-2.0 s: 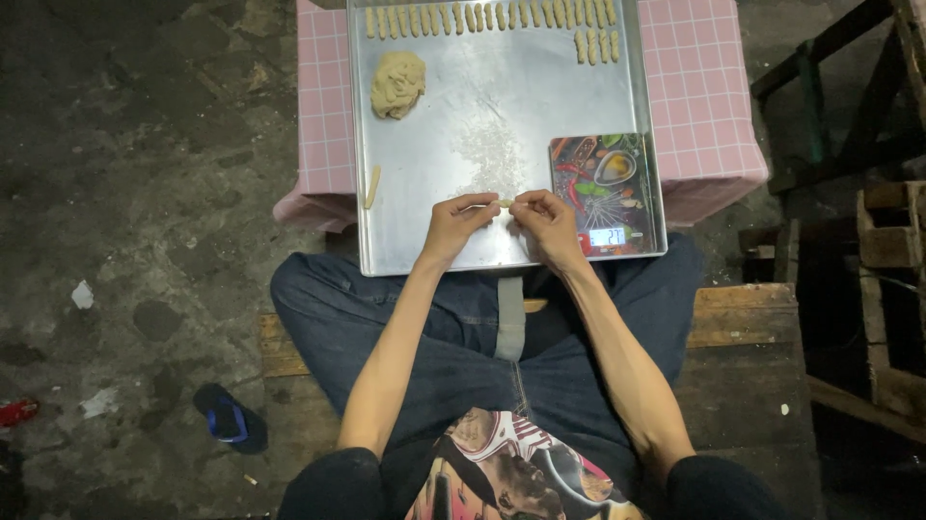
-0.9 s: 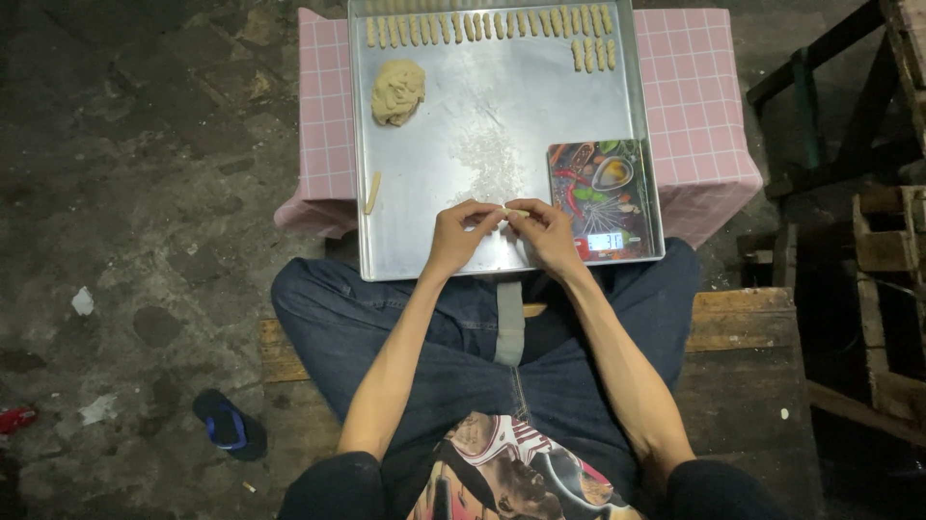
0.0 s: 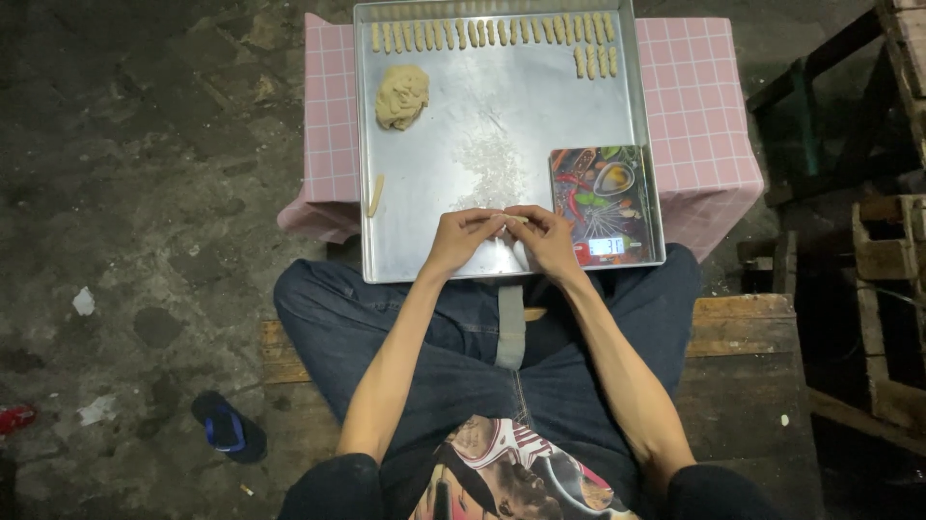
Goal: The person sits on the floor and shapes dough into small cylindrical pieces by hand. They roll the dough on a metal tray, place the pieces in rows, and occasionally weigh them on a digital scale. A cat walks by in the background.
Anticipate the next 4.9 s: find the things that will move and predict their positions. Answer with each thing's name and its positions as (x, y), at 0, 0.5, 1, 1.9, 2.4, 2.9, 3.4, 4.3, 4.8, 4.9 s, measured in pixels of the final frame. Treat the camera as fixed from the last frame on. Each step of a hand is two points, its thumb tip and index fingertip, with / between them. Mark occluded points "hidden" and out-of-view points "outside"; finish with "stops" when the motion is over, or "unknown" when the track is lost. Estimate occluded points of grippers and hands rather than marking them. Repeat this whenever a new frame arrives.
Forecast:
short twisted dough piece: (511, 218) (506, 217) (498, 217) (520, 205) (540, 189) (544, 158) (553, 73) (560, 62) (568, 58) (573, 62)
left hand: (503, 218)/(505, 212) (502, 218)/(504, 212) (506, 222)/(505, 211) (536, 209)/(531, 200) (547, 192)/(543, 181) (559, 161)/(554, 156) (556, 83)/(548, 70) (563, 73)/(559, 59) (576, 46)/(559, 44) (576, 45)/(564, 45)
right hand: (506, 220)/(508, 207) (503, 221)/(505, 209) (505, 226)/(506, 211) (536, 207)/(537, 188) (551, 196)/(564, 177) (563, 191)/(580, 169) (604, 178)/(611, 164) (605, 174)/(606, 159) stops

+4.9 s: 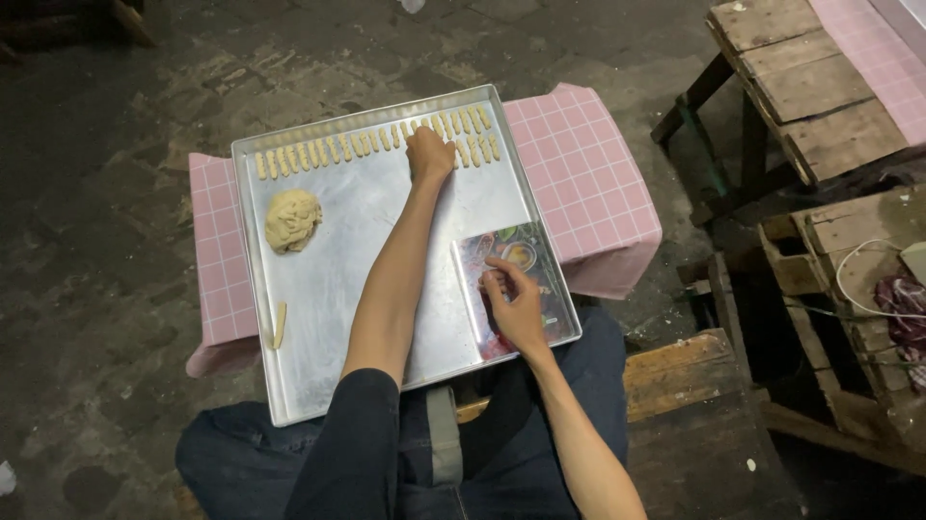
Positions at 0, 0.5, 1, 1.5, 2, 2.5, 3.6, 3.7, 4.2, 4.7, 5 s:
thin dough strip: (279, 325) (279, 325) (311, 328) (347, 331) (387, 335) (391, 336) (467, 305) (467, 305) (473, 293) (376, 336) hidden
left hand: (449, 144)/(439, 144) (439, 157)/(428, 155) (303, 319)/(290, 307) (280, 319)/(289, 318) (396, 338)/(385, 321) (387, 333)/(390, 322) (364, 310)/(381, 312) (364, 310)/(381, 312) (358, 317)/(370, 315) (389, 365)/(373, 339) (425, 327)/(383, 298)
right hand: (487, 275)/(485, 261) (482, 274)/(479, 261) (433, 316)/(425, 303) (411, 342)/(401, 331) (404, 347)/(403, 322) (394, 344)/(394, 336) (552, 270)/(551, 251) (543, 272)/(543, 253) (483, 290)/(481, 283) (414, 315)/(397, 302) (432, 336)/(423, 323)

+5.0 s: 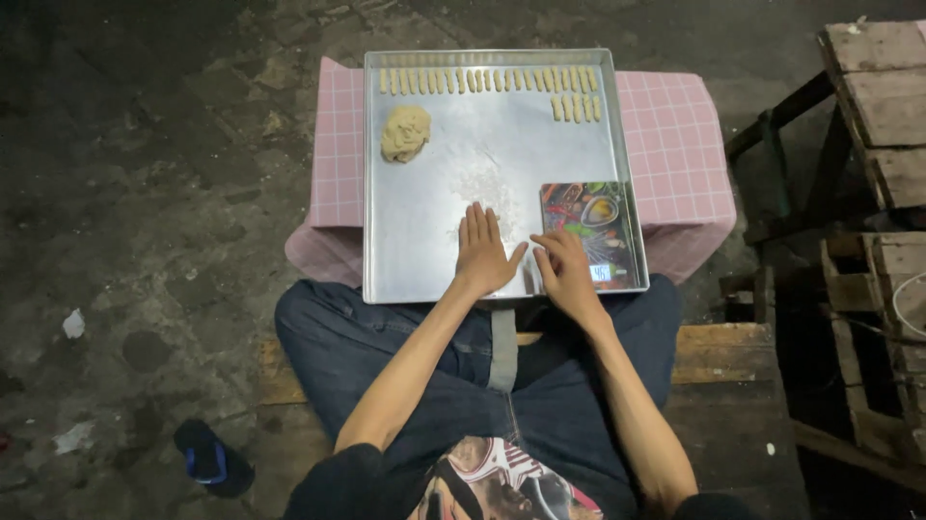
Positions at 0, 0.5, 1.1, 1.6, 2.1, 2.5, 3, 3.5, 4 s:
thin dough strip: hidden hidden hidden hidden hidden hidden hidden (475, 238) (453, 180)
left hand: (527, 243)/(488, 215) (499, 177)/(480, 150) (513, 205)/(490, 179) (505, 163)/(476, 139) (524, 245)/(501, 214) (506, 151)/(489, 127) (518, 178)/(493, 149) (435, 207)/(440, 203) (373, 205)/(378, 203)
right hand: (535, 250)/(530, 237) (534, 262)/(529, 251) (537, 265)/(532, 254) (537, 263)/(531, 253) (528, 273)/(520, 264) (532, 265)/(526, 256) (520, 259)/(516, 248) (450, 271)/(464, 245) (424, 174)/(454, 149)

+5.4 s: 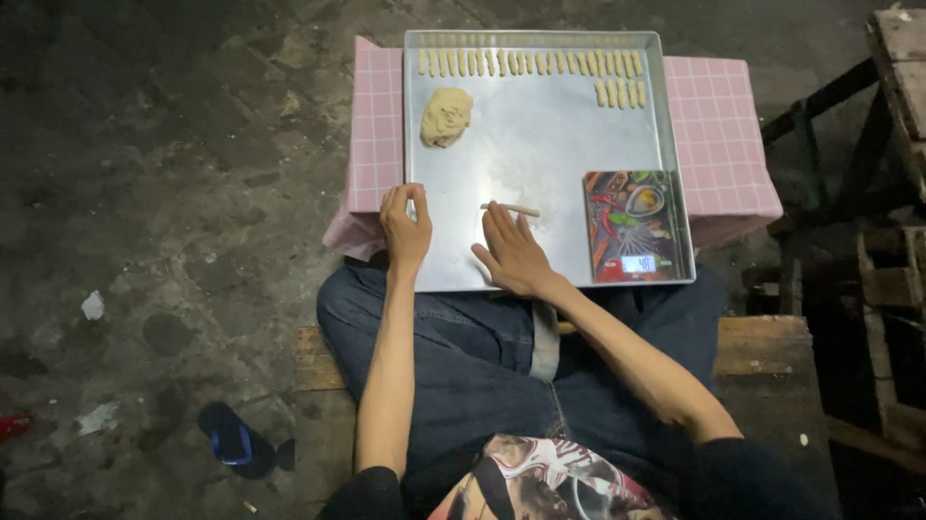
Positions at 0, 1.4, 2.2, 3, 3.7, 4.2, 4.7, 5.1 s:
thin dough strip: (511, 208) (521, 206) (511, 197) (507, 188) (529, 231) (537, 215) (530, 194) (516, 237)
left hand: (418, 188)/(422, 191) (421, 186)/(426, 191) (420, 185)/(424, 190) (420, 187)/(425, 191) (520, 247)/(513, 239) (449, 201)/(445, 200) (441, 201)/(438, 202) (508, 248)/(503, 229)
right hand: (468, 249)/(485, 217) (518, 239)/(534, 205) (497, 210)/(516, 175) (476, 174)/(499, 143) (544, 225)/(544, 222) (476, 235)/(503, 206) (469, 203)/(499, 168) (531, 251)/(528, 224)

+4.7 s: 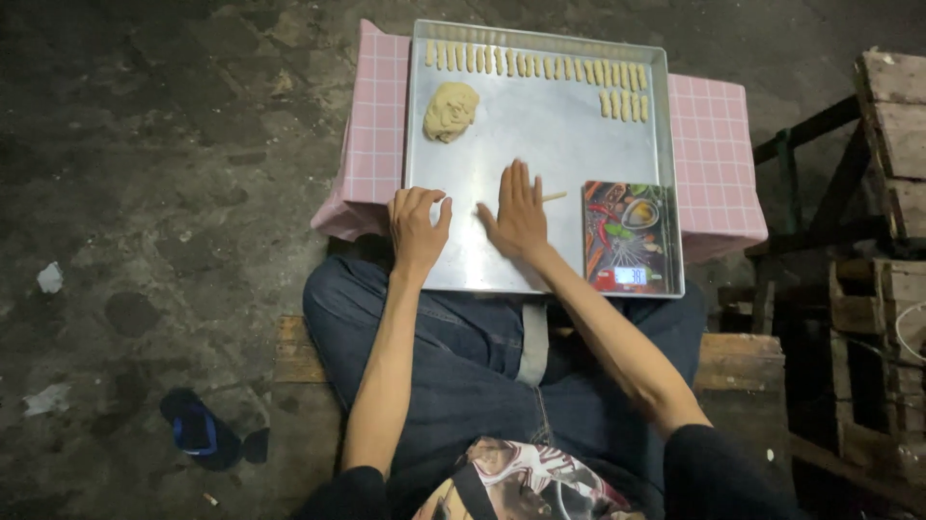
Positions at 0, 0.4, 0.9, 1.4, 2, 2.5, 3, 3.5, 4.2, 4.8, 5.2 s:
thin dough strip: (537, 199) (519, 242) (536, 230) (546, 224) (549, 237) (549, 238) (548, 242) (551, 233) stops
left hand: (448, 199)/(444, 200) (510, 252)/(506, 233) (518, 236)/(515, 227) (519, 214)/(519, 206) (549, 234)/(544, 225) (552, 239)/(551, 233) (549, 255)/(549, 236) (556, 238)/(557, 232) (546, 232)/(540, 223) stops
right hand: (475, 203)/(506, 171) (532, 257)/(532, 229) (555, 239)/(553, 233) (572, 232)/(564, 222) (555, 229)/(555, 225) (554, 231)/(549, 230) (562, 228)/(554, 223) (560, 232)/(553, 227) (557, 235)/(555, 228) (558, 236)/(557, 232) (552, 239)/(550, 230)

